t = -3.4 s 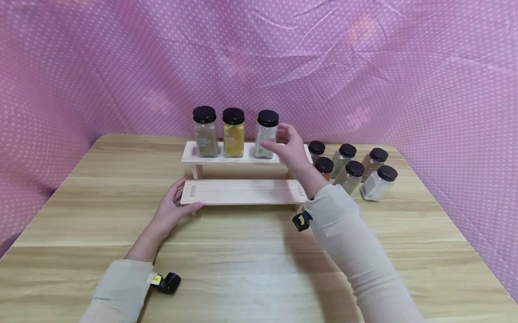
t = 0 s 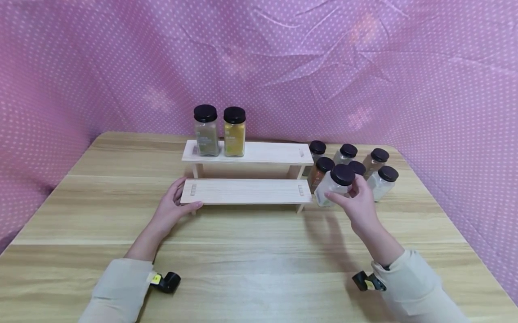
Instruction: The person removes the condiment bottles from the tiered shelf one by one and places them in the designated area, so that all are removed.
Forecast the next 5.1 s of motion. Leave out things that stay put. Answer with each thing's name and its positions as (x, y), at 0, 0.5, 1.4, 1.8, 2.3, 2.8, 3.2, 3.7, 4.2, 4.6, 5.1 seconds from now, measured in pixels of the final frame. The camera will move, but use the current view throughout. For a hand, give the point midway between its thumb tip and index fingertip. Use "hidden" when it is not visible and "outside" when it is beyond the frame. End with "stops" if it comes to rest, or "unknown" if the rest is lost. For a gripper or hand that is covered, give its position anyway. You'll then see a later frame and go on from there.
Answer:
white spice jar with black lid: (334, 185) (333, 190) (329, 197) stops
right hand: (329, 184) (328, 192) (324, 197) (322, 198) (322, 198) (323, 194) (328, 185) (328, 165) (305, 142) (288, 133) (258, 131)

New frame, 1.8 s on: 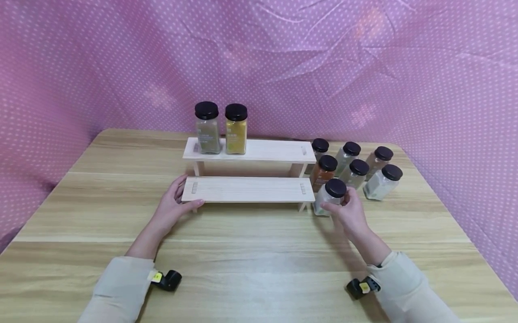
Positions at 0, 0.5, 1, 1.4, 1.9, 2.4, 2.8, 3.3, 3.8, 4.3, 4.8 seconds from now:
right hand: (324, 197) (324, 197) (325, 193) (331, 183) (331, 164) (308, 140) (290, 131) (260, 129) (242, 131) (232, 131) (229, 131)

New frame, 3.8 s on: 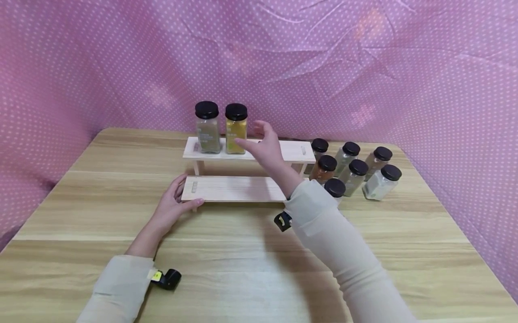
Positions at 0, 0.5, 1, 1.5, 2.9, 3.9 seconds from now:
yellow spice jar with black lid: (236, 128) (236, 128) (237, 129) (238, 130) (298, 139) (345, 147)
right hand: (242, 131) (233, 131) (229, 130) (231, 131) (289, 141) (335, 146)

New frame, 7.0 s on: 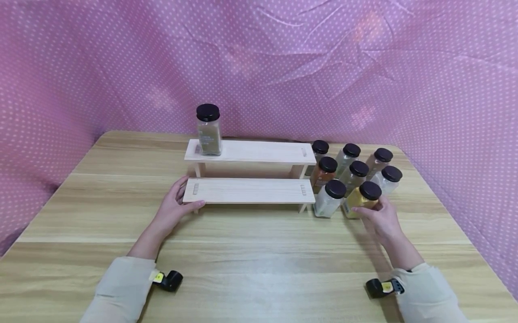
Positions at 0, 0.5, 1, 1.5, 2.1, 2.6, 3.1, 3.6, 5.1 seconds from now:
right hand: (353, 200) (351, 200) (351, 198) (361, 188) (359, 165) (337, 144) (306, 131) (272, 127) (205, 131)

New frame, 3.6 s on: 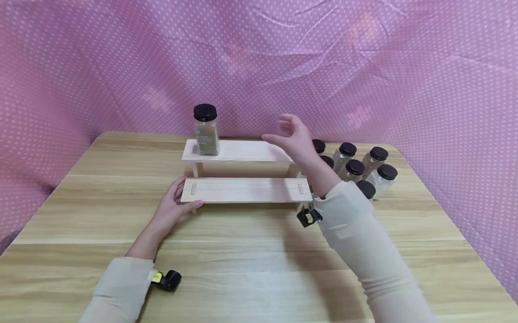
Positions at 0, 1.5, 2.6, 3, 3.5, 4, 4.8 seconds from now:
olive-brown spice jar with black lid: (206, 129) (206, 129) (210, 131) (214, 128) (235, 127) (266, 135) (317, 149)
right hand: (268, 127) (203, 131) (204, 131) (207, 130) (227, 129) (257, 137) (308, 150)

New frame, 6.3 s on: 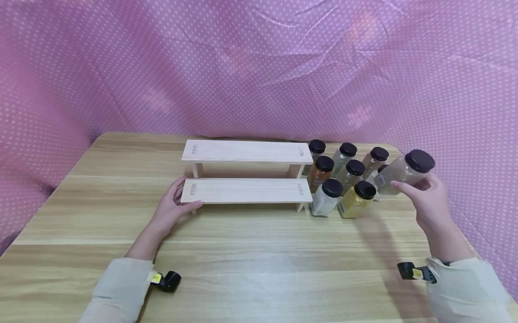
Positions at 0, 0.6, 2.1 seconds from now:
olive-brown spice jar with black lid: (403, 173) (402, 187) hidden
right hand: (398, 178) (395, 191) unknown

